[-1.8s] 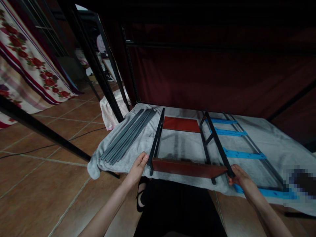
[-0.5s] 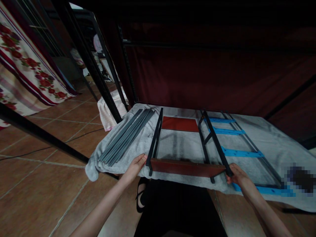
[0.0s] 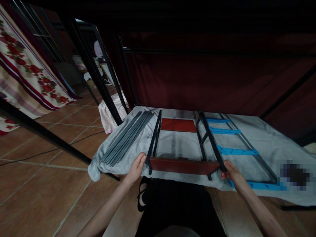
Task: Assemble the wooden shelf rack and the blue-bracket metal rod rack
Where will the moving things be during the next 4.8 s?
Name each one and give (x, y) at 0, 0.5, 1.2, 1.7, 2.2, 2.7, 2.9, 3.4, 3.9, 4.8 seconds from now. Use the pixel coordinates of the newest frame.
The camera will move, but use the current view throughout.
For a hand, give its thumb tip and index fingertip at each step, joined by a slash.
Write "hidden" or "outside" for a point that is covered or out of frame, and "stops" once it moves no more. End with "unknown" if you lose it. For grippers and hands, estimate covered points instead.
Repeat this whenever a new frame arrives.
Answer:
black metal side frame: (155, 141) (155, 141) (155, 140) (155, 141) (156, 140) (156, 139) (155, 138) (155, 138) (156, 134) (156, 134)
left hand: (146, 157)/(145, 163) (147, 156)/(145, 163) (149, 173)/(151, 169) (149, 171)/(150, 167) unknown
right hand: (222, 162)/(224, 167) (222, 162)/(223, 169) (176, 165)/(175, 161) (176, 161)/(177, 161) stops

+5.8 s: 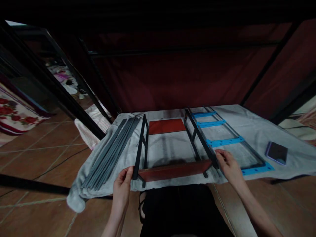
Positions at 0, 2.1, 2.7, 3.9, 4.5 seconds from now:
black metal side frame: (197, 135) (194, 136) (196, 135) (197, 139) (197, 144)
reddish-brown wooden shelf board: (175, 171) (169, 171) (176, 171) (195, 167) (195, 167)
right hand: (216, 155)/(214, 153) (215, 156)/(217, 165) (214, 157)/(218, 166) (194, 123)/(193, 123) (192, 128)/(194, 122)

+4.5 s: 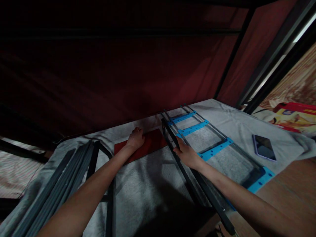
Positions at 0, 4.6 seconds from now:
reddish-brown wooden shelf board: (142, 145) (137, 152)
left hand: (144, 137)/(144, 132) (146, 143)/(144, 139)

